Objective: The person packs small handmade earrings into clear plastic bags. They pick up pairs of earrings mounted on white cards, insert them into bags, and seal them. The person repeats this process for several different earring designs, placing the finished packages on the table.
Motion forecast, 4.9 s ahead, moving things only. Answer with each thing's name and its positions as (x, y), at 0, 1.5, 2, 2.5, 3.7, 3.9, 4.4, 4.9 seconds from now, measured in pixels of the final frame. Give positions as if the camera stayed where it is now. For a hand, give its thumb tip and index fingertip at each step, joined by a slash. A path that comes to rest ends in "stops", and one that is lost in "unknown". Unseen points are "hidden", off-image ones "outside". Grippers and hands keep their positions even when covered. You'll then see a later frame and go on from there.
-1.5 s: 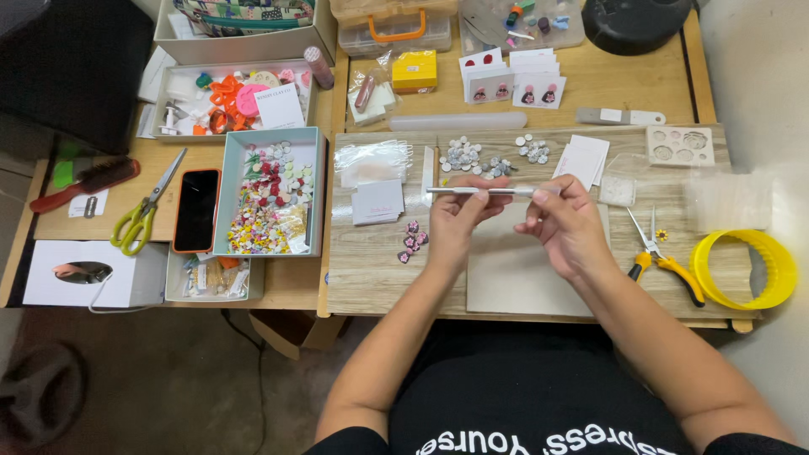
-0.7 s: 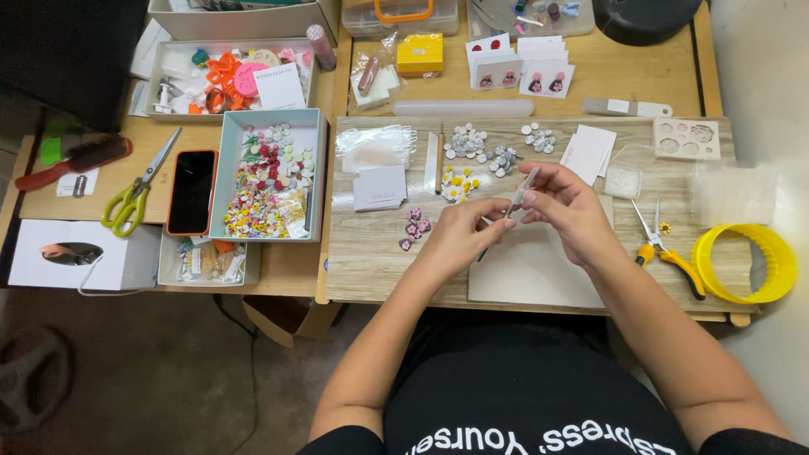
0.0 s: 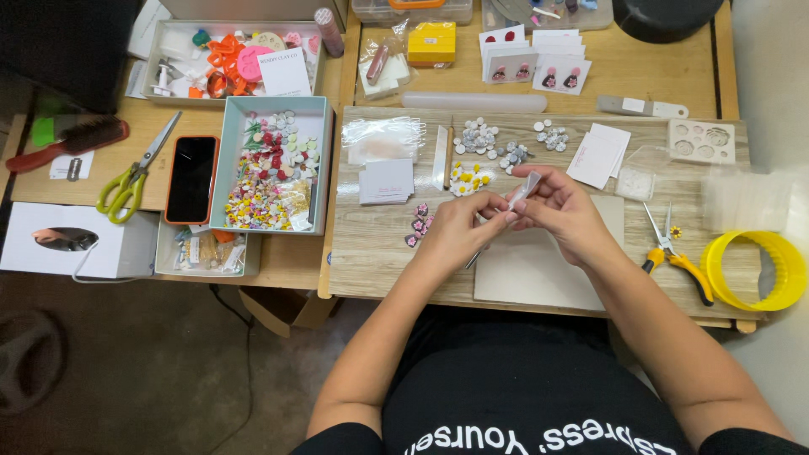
silver craft knife: (504, 217) (455, 102) (485, 74) (484, 89) stops
left hand: (511, 215)/(507, 208) (446, 109)/(448, 101) (474, 77)/(482, 77) (474, 87)/(478, 85) (515, 207)/(507, 207) (515, 224)/(514, 217) (499, 226)/(496, 223) (491, 224)/(480, 226)
right hand: (515, 204)/(515, 172) (480, 106)/(478, 87) (500, 77)/(498, 67) (500, 88)/(497, 88) (538, 196)/(542, 194) (539, 201)/(533, 187) (537, 199)/(534, 192) (529, 201)/(531, 198)

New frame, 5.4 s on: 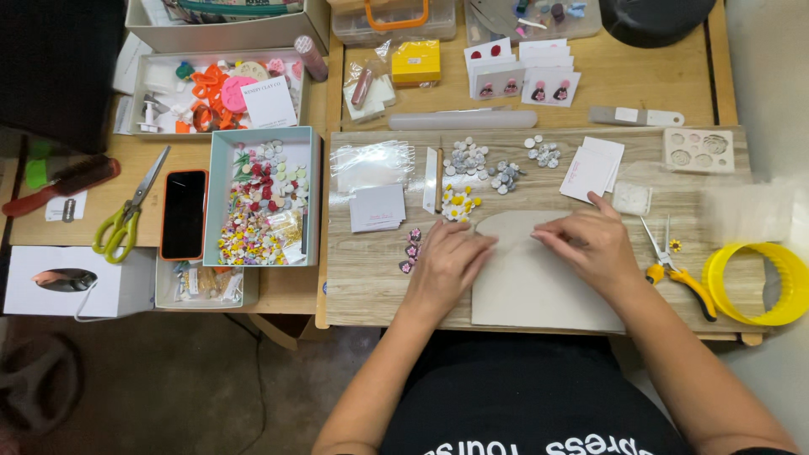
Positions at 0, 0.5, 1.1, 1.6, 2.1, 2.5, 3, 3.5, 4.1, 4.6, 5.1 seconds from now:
white card with pink and black earrings: (498, 83) (498, 83) (498, 83) (498, 83) hidden hidden hidden hidden hidden (526, 233) (523, 233)
stack of cards with red and green earrings: (489, 58) (489, 58) (489, 58) (489, 58) (500, 54) (498, 63) (494, 64) (491, 66) (511, 96) (525, 210) (524, 208)
left hand: (493, 251)/(493, 241) (502, 252)/(499, 247) (495, 245)/(500, 237) (494, 216)/(481, 171) (509, 87)/(482, 24) (500, 86)/(482, 23) (498, 77)/(481, 42) (489, 76)/(474, 54) (512, 121)/(490, 87) (518, 233)/(508, 204) (511, 231)/(512, 197)
right hand: (537, 234)/(539, 230) (541, 238)/(539, 232) (531, 234)/(526, 228) (528, 218)/(524, 209) (511, 98)/(507, 38) (512, 91)/(491, 34) (509, 88)/(492, 41) (504, 89)/(493, 51) (509, 130)/(514, 81) (529, 237)/(529, 201) (534, 237)/(536, 191)

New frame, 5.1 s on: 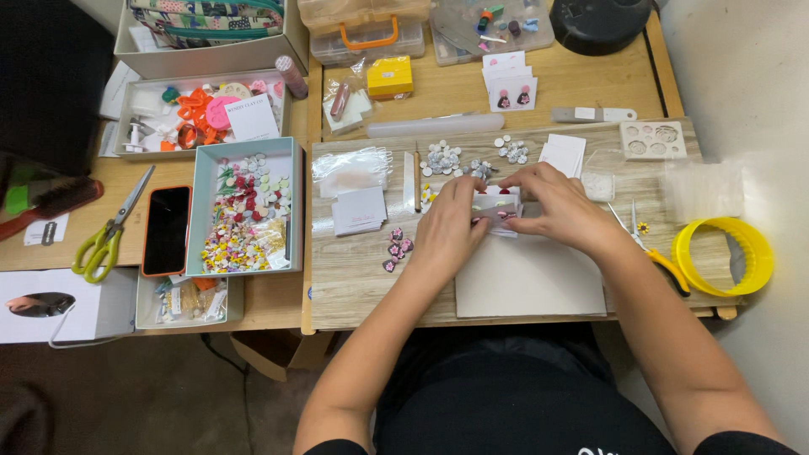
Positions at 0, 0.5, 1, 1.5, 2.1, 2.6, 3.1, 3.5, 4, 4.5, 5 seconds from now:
white card with pink and black earrings: (496, 222) (499, 218) (504, 185) (535, 180) (633, 206) (657, 215) (566, 204) (512, 209) (496, 210) (484, 206) (529, 237)
clear plastic bag: hidden hidden hidden hidden hidden (733, 183) (651, 183) (529, 195) (511, 199) (509, 189) (512, 212)
left hand: (485, 222)/(482, 188) (492, 208)/(486, 206) (493, 169)/(486, 173) (523, 170)/(522, 168) (620, 192)/(617, 193) (639, 194)/(639, 201) (552, 186)/(554, 190) (514, 200)/(518, 195) (494, 204)/(498, 201) (468, 193)/(472, 173) (539, 228)/(533, 218)
right hand: (506, 226)/(505, 185) (516, 202)/(518, 200) (536, 191)/(532, 182) (569, 180)/(564, 178) (722, 180)/(736, 162) (751, 191)/(768, 160) (666, 172)/(668, 169) (524, 217)/(529, 213) (535, 195)/(535, 171) (552, 191)/(555, 168) (541, 203)/(541, 201)

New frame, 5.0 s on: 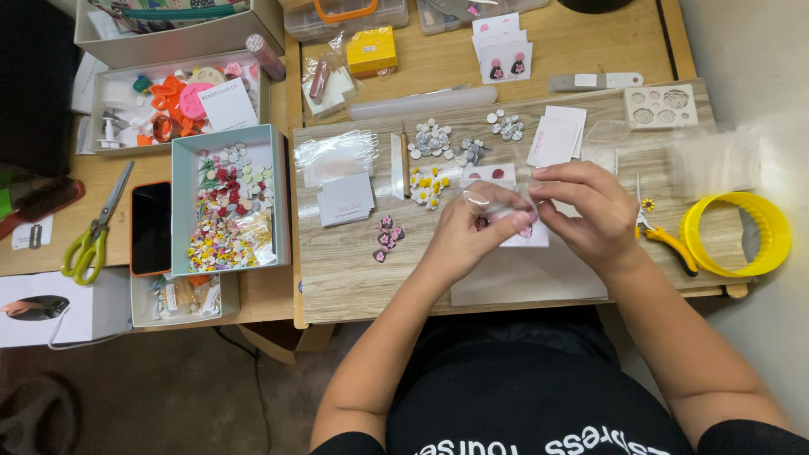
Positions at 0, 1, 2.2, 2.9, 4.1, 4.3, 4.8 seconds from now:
white card with pink and black earrings: (516, 229) (499, 224) (505, 216) (512, 216) (508, 219) (508, 219) (501, 242)
left hand: (529, 217)/(523, 205) (505, 197)/(502, 202) (498, 191)/(510, 183) (506, 201)/(518, 191) (507, 220)/(508, 216) (507, 220)/(507, 226) (495, 207)/(506, 218)
right hand: (530, 190)/(530, 188) (518, 196)/(524, 196) (523, 194)/(529, 191) (538, 174)/(542, 184) (529, 176)/(531, 181) (540, 171)/(543, 177) (559, 178)/(563, 180)

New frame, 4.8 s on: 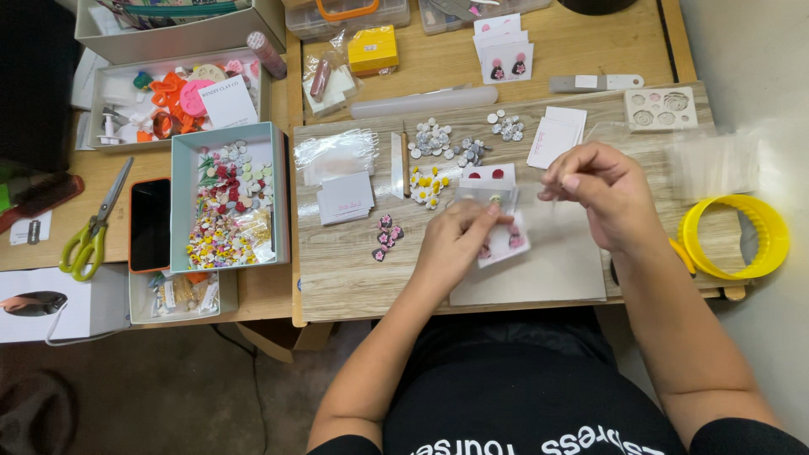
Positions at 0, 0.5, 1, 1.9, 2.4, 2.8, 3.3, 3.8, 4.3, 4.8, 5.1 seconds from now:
white card with pink and black earrings: (502, 241) (518, 246) (509, 244) (504, 227) (526, 201) (535, 197) (537, 190) (529, 196) (521, 198) stops
clear plastic bag: (493, 212) (505, 225) (488, 207) (497, 208) (476, 186) (478, 193) (470, 191) (467, 193) (467, 192) (479, 200) (480, 199)
left hand: (496, 206)/(507, 217) (503, 241)/(524, 219) (512, 215)/(510, 216) (512, 210)/(507, 211) (490, 192)/(485, 193) (485, 190)/(477, 195) (479, 188)/(470, 196) (476, 187)/(467, 196) (473, 186)/(465, 195) (488, 190)/(484, 196) (491, 192)/(481, 182)
right hand: (561, 178)/(564, 179) (539, 236)/(538, 239) (533, 266)/(530, 257) (532, 222)/(527, 208) (558, 196)/(564, 185) (560, 197)/(566, 188) (562, 196)/(567, 187) (554, 201)/(561, 190) (549, 204)/(556, 193) (550, 204)/(551, 191) (548, 203)/(544, 187)

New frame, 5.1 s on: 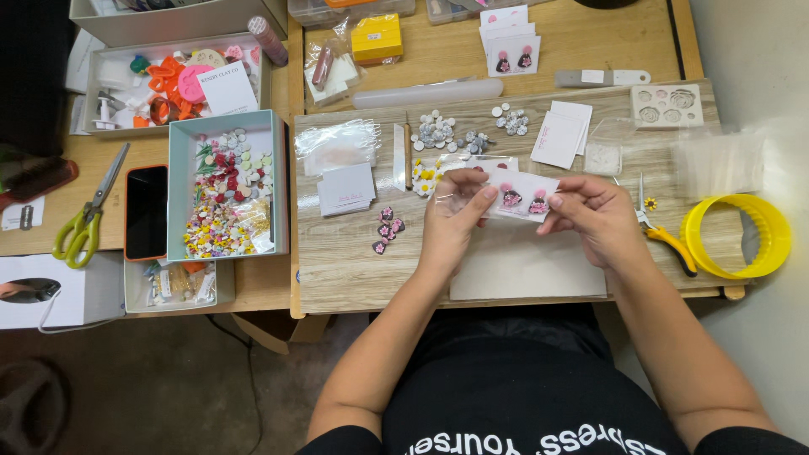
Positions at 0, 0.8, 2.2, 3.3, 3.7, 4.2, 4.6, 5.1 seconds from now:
white card with pink and black earrings: (523, 197) (525, 201) (523, 190) (519, 203) (512, 201) (517, 211) (514, 217) (517, 219)
clear plastic bag: (483, 195) (501, 200) (519, 191) (521, 205) (517, 204) (519, 209) (514, 217) (517, 218)
left hand: (494, 187)/(485, 177) (506, 195)/(494, 197) (465, 177)/(498, 179) (484, 187)/(514, 203) (476, 181)/(507, 202) (474, 185)/(498, 196) (500, 193)/(496, 180) (493, 194)/(490, 189)
right hand: (551, 200)/(547, 184) (549, 197)/(554, 193) (551, 189)/(555, 187) (551, 202)/(553, 186) (564, 191)/(557, 174) (551, 191)/(547, 181) (538, 195)/(535, 187) (540, 188)/(542, 180)

